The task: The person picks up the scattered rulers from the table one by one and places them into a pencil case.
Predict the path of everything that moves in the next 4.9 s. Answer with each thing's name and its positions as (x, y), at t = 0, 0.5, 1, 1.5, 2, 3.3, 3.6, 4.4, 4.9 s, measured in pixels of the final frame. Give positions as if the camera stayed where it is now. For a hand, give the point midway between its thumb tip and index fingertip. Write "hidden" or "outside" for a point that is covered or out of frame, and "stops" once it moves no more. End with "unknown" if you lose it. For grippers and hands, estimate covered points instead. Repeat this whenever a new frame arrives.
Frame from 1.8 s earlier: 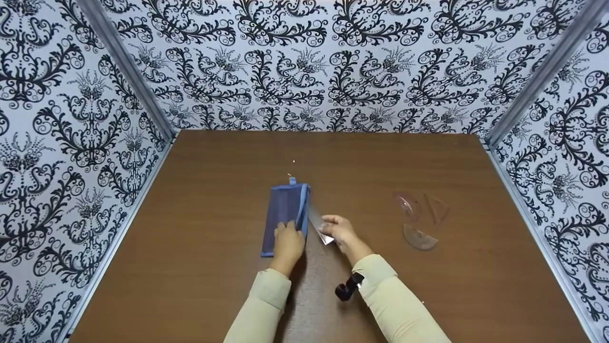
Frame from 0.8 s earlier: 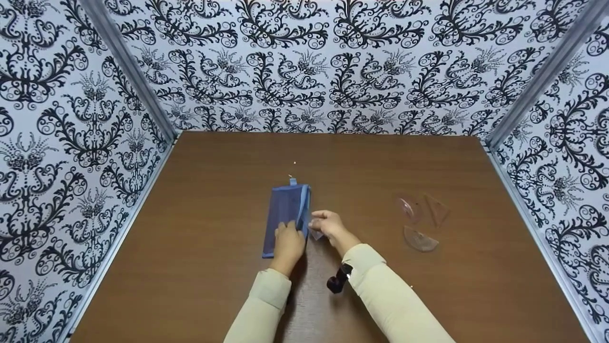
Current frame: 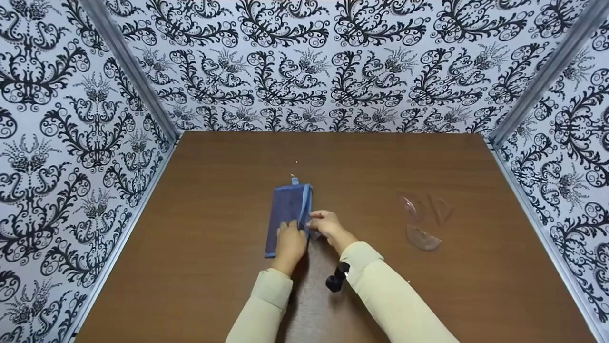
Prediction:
right hand: (310, 223) (309, 223) (307, 221) (306, 220) (307, 218) (304, 221) (306, 221) (315, 220) (326, 215)

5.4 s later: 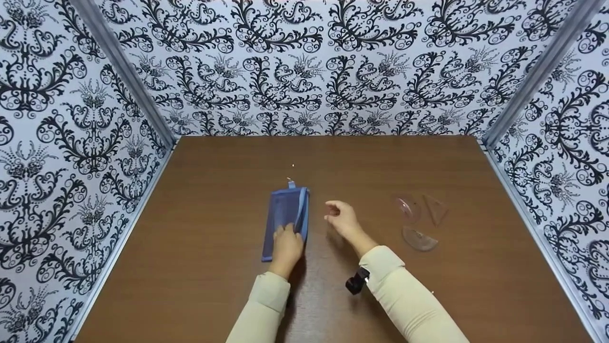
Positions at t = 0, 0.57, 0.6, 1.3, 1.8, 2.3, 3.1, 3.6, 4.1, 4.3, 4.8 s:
right hand: (328, 214) (330, 208) (331, 208) (343, 206) (356, 204) unknown

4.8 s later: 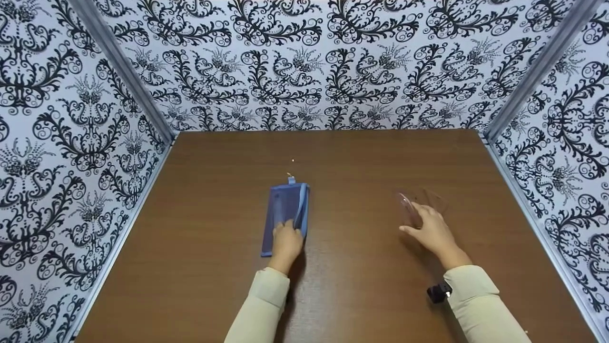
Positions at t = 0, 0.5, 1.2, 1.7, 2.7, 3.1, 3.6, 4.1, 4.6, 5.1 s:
right hand: (410, 218) (413, 222) (414, 226) (416, 228) (415, 235) (415, 236) (416, 236) (420, 234) stops

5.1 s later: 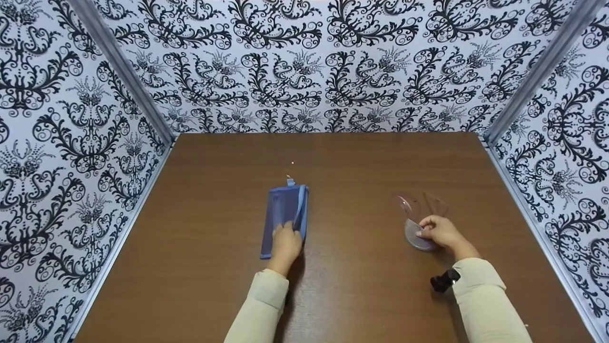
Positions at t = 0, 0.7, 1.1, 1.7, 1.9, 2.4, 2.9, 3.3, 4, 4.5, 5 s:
clear grey semicircular protractor: (417, 235) (416, 232) (413, 229) (409, 225) (406, 223) (398, 219) (390, 215) (381, 214) (366, 214) (358, 213) (349, 213)
right hand: (421, 235) (417, 230) (416, 227) (412, 222) (408, 221) (400, 217) (394, 213) (384, 211) (370, 212) (362, 211) (354, 210)

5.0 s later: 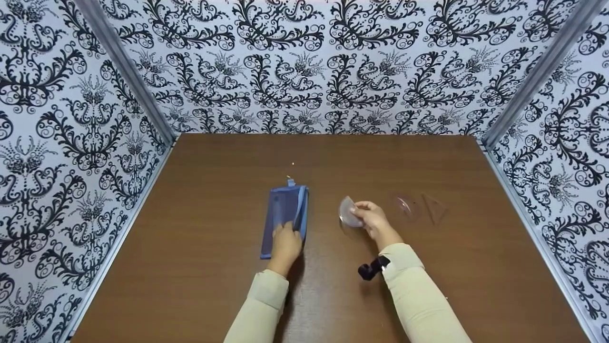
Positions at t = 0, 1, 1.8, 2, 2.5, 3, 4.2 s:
clear grey semicircular protractor: (349, 213) (332, 214) (320, 219) (318, 219) (313, 221) (310, 222) hidden
right hand: (353, 211) (336, 212) (323, 217) (321, 218) (316, 218) (311, 219) (305, 218)

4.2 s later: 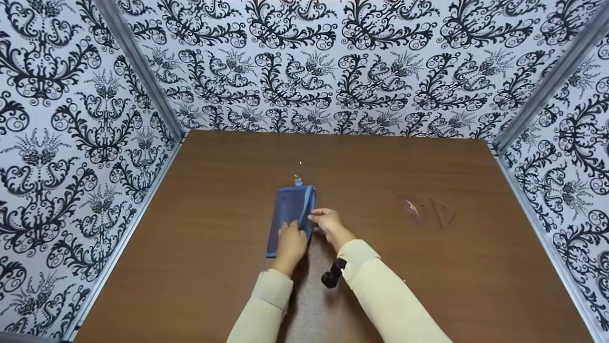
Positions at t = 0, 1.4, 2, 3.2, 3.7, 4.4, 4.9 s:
right hand: (311, 218) (305, 221) (306, 220) (321, 215) (329, 209) (337, 205) (350, 201)

